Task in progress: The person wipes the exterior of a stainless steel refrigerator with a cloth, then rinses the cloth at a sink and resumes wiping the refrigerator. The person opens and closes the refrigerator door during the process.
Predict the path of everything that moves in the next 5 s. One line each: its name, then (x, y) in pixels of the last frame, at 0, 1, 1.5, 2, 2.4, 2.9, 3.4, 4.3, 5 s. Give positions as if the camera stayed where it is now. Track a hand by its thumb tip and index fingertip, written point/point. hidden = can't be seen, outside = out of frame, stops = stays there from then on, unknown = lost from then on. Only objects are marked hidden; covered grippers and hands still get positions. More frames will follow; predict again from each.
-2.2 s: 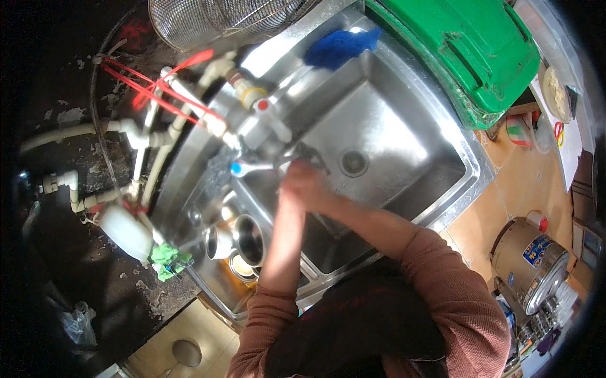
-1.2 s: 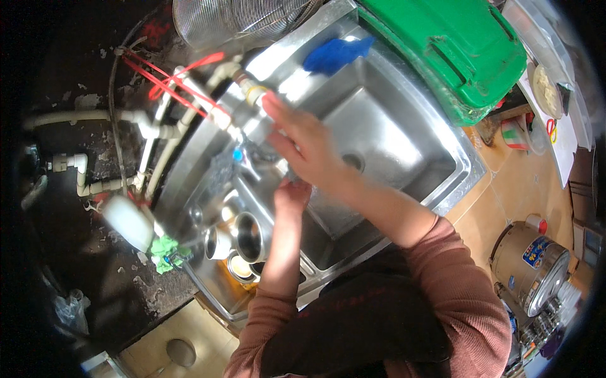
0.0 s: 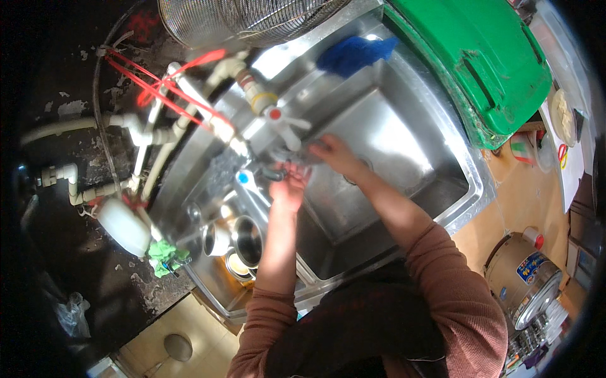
grey striped cloth: (299, 157) (288, 164) (309, 158) (306, 154) (307, 162) (312, 170) (299, 158) (305, 156) (302, 162)
left hand: (284, 163)/(289, 159) (281, 156)/(298, 153) (287, 164)/(293, 153) (297, 168)/(288, 168) (283, 164)/(302, 165) (294, 167)/(303, 164) (279, 170)/(292, 159) (289, 167)/(302, 159) (284, 158)/(300, 150)
right hand: (307, 152)/(312, 153) (285, 182)/(288, 176) (312, 129)/(320, 130) (284, 178)/(288, 173) (298, 152)/(307, 151) (300, 142)/(308, 140) (274, 196)/(282, 191) (286, 181)/(288, 177) (279, 198)/(288, 194)

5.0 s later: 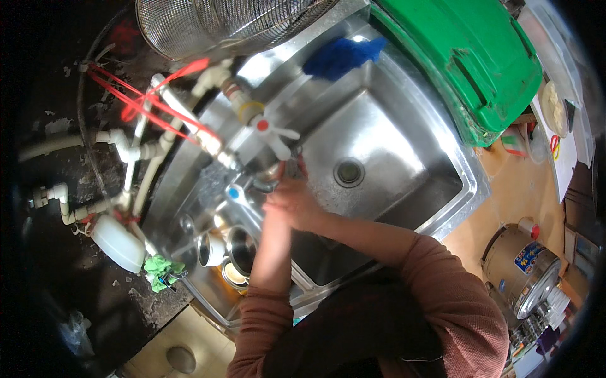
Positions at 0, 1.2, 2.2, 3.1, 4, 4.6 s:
grey striped cloth: (293, 169) (310, 182) (314, 184) hidden hidden hidden
left hand: (274, 166)/(290, 157) (301, 166)/(307, 162) (305, 179)/(319, 174) (319, 209)/(322, 206) (333, 251)/(346, 258) (315, 207)/(317, 214)
right hand: (271, 207)/(280, 203) (287, 143)/(290, 149) (317, 168)/(315, 136) (299, 206)/(306, 204) (297, 230)/(307, 237) (283, 231)/(293, 225)

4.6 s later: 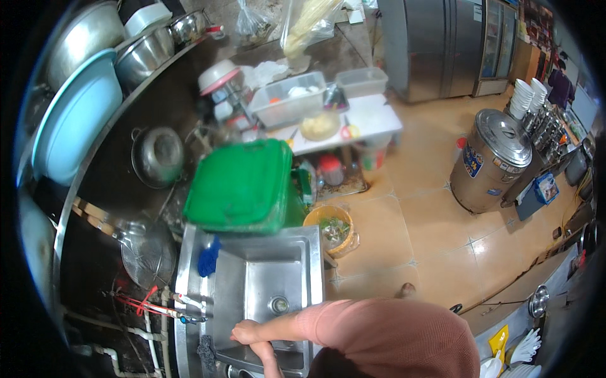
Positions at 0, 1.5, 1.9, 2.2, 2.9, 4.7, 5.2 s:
grey striped cloth: hidden (445, 113) (450, 101) (458, 93) (451, 59) (426, 20) (424, 40)
left hand: (255, 329)/(261, 332) (422, 104)/(420, 103) (450, 100)/(453, 97) (453, 92)/(453, 90) (433, 50)/(440, 56) (425, 65)/(423, 68) (427, 75)/(426, 78)
right hand: (232, 341)/(239, 339) (465, 120)/(462, 116) (466, 112)/(463, 109) (458, 96)/(457, 96) (465, 59)/(465, 60) (425, 19)/(422, 17) (421, 39)/(417, 37)

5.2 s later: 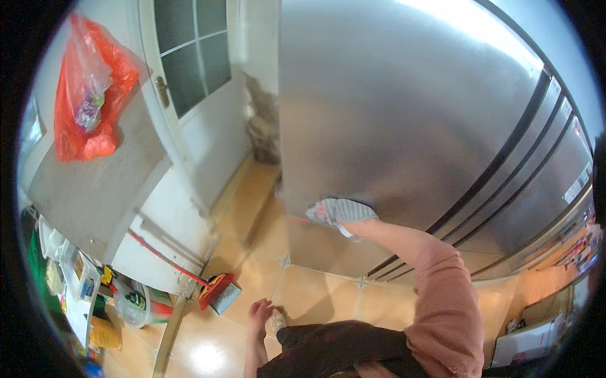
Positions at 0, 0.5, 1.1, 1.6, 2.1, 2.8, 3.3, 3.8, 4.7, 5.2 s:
grey striped cloth: (341, 212) (322, 62) outside (490, 104) (525, 90) (497, 127) (487, 136) (446, 223) (469, 220) (497, 97)
left hand: (264, 304)/(265, 302) (260, 297)/(261, 296) (257, 274)/(259, 274) (236, 273)/(241, 272) (251, 282)/(253, 277) (261, 284)/(261, 284) (259, 288)/(261, 286) (277, 281)/(276, 281) (287, 299)/(284, 298) (275, 286)/(273, 288)
right hand: (335, 199)/(317, 190) (295, 88)/(287, 60) (316, 1)/outside (482, 98)/(482, 90) (496, 65)/(519, 58) (468, 114)/(494, 107) (468, 135)/(489, 125) (447, 221)/(452, 207) (459, 208)/(475, 195) (517, 80)/(529, 77)

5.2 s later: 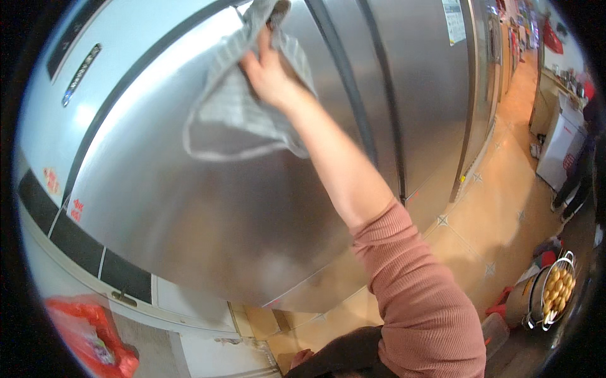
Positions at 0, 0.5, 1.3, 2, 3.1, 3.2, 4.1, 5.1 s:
grey striped cloth: (252, 93) (349, 210) (340, 211) (382, 220) (379, 217) (389, 208) (382, 163) (383, 3)
left hand: (311, 351)/(313, 352) (286, 353)/(287, 354) (288, 364)/(288, 360) (304, 352)/(307, 350) (319, 351)/(320, 350) (328, 348)/(329, 347) (346, 294)/(343, 289) (350, 164)/(322, 151)
right hand: (245, 54)/(262, 25) (337, 204)/(340, 189) (347, 200)/(342, 189) (371, 218)/(377, 205) (369, 225)/(368, 217) (380, 212)/(382, 200) (372, 171)/(364, 156) (368, 20)/(368, 1)

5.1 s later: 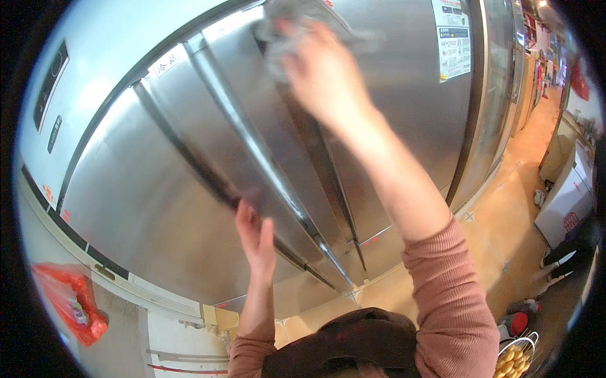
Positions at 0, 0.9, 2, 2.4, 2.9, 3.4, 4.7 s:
grey striped cloth: (308, 33) (351, 238) (355, 214) (417, 152) (342, 173) (364, 204) (333, 86)
left hand: (267, 221)/(242, 203) (256, 204)/(232, 197) (250, 212)/(239, 201) (251, 213)/(236, 203) (261, 216)/(241, 202) (264, 221)/(241, 205) (275, 224)/(249, 208)
right hand: (281, 63)/(283, 35) (346, 241)/(343, 240) (358, 219)/(358, 215) (406, 154)/(412, 146) (345, 177)/(342, 156) (359, 216)/(363, 206) (321, 105)/(319, 82)

